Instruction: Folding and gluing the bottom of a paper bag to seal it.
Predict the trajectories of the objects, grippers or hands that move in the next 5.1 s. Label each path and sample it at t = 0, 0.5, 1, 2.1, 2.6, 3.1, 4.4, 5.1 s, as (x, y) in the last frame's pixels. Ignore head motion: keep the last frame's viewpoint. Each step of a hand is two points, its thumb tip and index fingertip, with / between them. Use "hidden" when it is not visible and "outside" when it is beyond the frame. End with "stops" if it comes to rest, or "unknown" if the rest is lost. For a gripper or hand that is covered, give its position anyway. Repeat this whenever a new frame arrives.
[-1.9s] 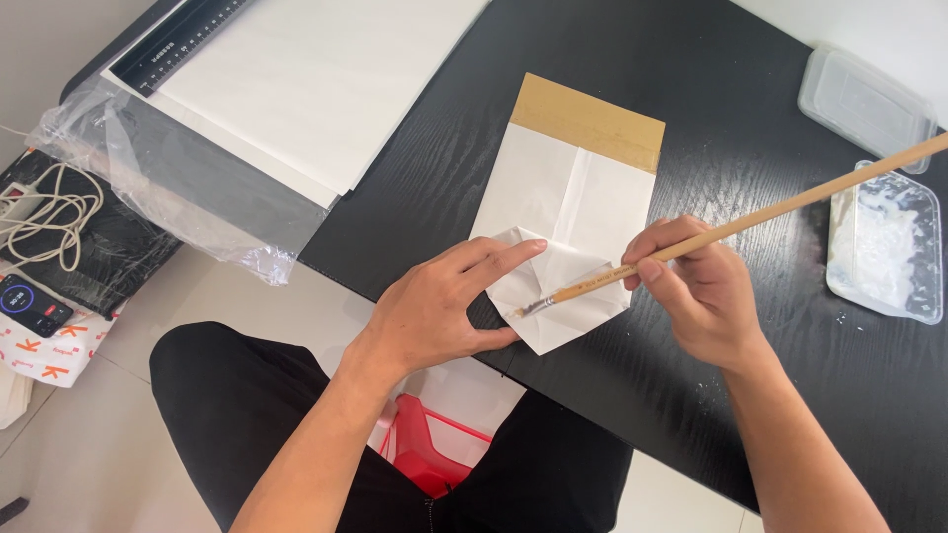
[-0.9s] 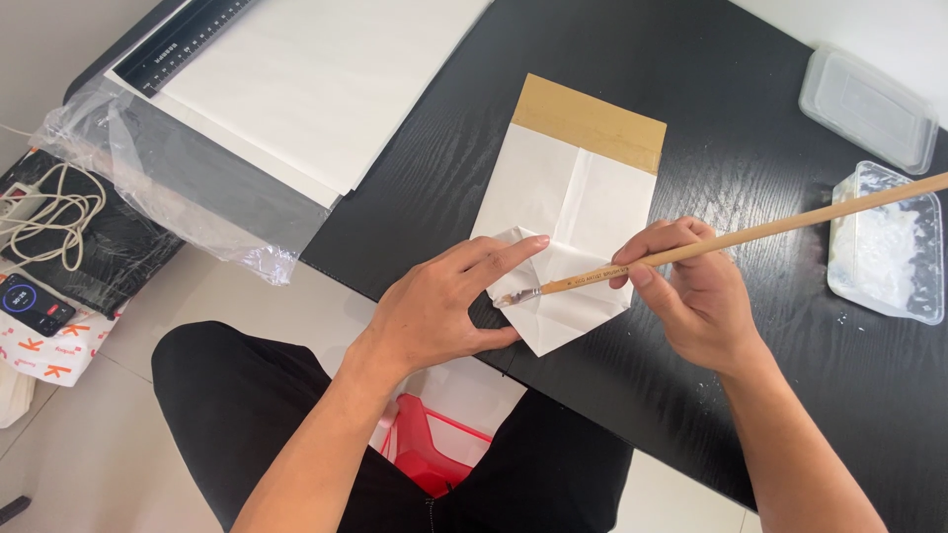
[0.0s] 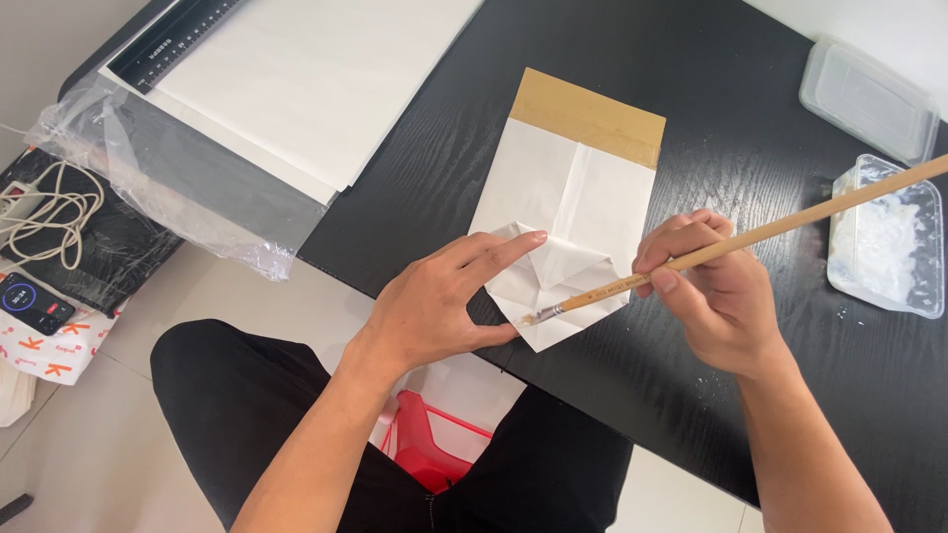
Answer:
long wooden glue brush: (745, 240) (756, 305) (773, 334) (817, 365) (809, 381) (812, 382) (859, 417) outside
right hand: (653, 266)/(644, 273) (712, 305)/(699, 305) (695, 328)/(686, 329) (723, 343)/(719, 345) (741, 365)/(730, 360) (710, 358)/(704, 356) (796, 383)/(787, 380) outside

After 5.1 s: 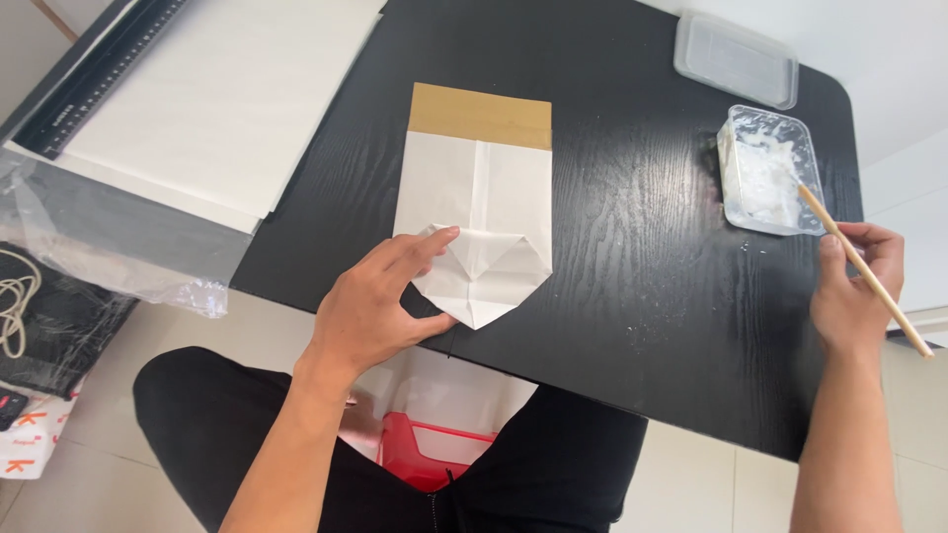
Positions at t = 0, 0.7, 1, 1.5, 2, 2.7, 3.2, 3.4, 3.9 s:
white paper bag: (476, 222) (467, 229) (460, 228) (450, 217) (453, 198) stops
long wooden glue brush: (856, 262) (814, 262) stops
left hand: (447, 315)/(456, 233) (463, 318)/(446, 248) (462, 311)/(441, 252) (465, 298)/(437, 248) (469, 286)/(442, 230) (469, 282)/(443, 225) stops
right hand: (841, 240)/(850, 232) (875, 335)/(885, 276) unknown

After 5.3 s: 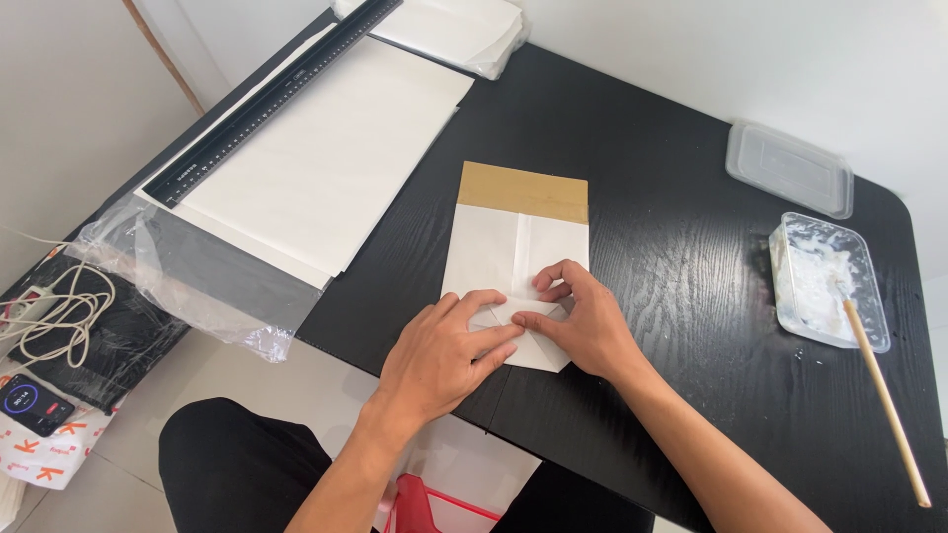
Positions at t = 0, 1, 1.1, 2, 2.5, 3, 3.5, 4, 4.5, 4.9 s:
left hand: (514, 345)/(520, 332) (479, 335)/(514, 324) (477, 333)/(515, 324) (467, 315)/(496, 324) (468, 313)/(493, 323) (466, 315)/(495, 323) (467, 314)/(506, 318) (476, 307)/(504, 273) (479, 305)/(495, 279) (473, 307)/(489, 291)
right hand: (517, 319)/(539, 291) (529, 367)/(537, 294) (533, 372)/(538, 297) (494, 399)/(496, 342) (485, 409)/(490, 351) (497, 395)/(496, 340) (501, 384)/(504, 333) (523, 308)/(528, 266) (518, 306)/(520, 283) (515, 307)/(522, 285)

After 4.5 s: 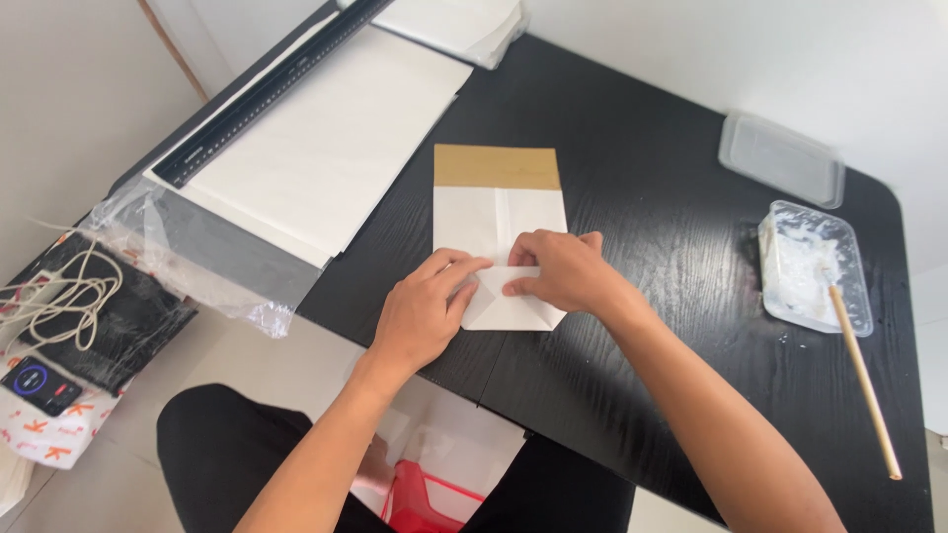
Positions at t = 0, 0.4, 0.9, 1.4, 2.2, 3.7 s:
white paper bag: (501, 255) (499, 256) (500, 263) (523, 321) (521, 324) (516, 303)
brown cardboard template: (496, 167) (496, 167) (496, 167) (539, 227) (517, 226) (505, 211)
left hand: (474, 284)/(490, 261) (468, 287)/(484, 273) (483, 283)/(480, 266) (490, 389)/(483, 347) (486, 398)/(480, 394) (481, 357)/(485, 360)
right hand: (512, 289)/(515, 266) (510, 290)/(517, 270) (520, 303)/(527, 282) (544, 408)/(541, 372) (558, 394)/(561, 414) (555, 374)/(564, 369)

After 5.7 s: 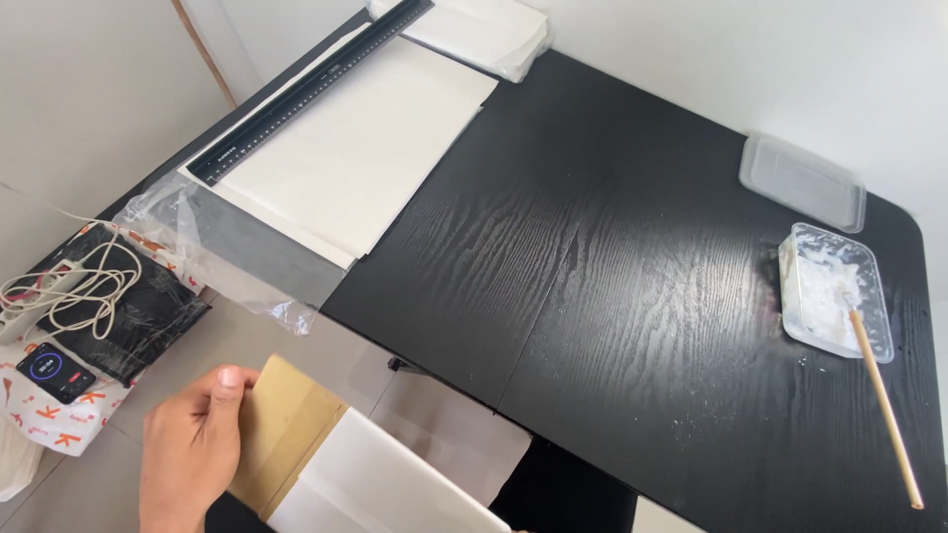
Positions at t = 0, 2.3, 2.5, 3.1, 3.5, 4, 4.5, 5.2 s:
white paper bag: hidden hidden (738, 277) outside (469, 8) (469, 15) stops
brown cardboard template: (289, 432) (539, 262) (533, 283) (554, 294) stops
black metal ruler: (313, 87) (313, 87) (313, 87) (315, 73) (316, 54) stops
left hand: (233, 369)/(268, 383) (472, 156)/(459, 182) (480, 177)/(462, 195) (343, 89)/(334, 53) (339, 72)/(322, 34) (343, 76)/(327, 39) stops

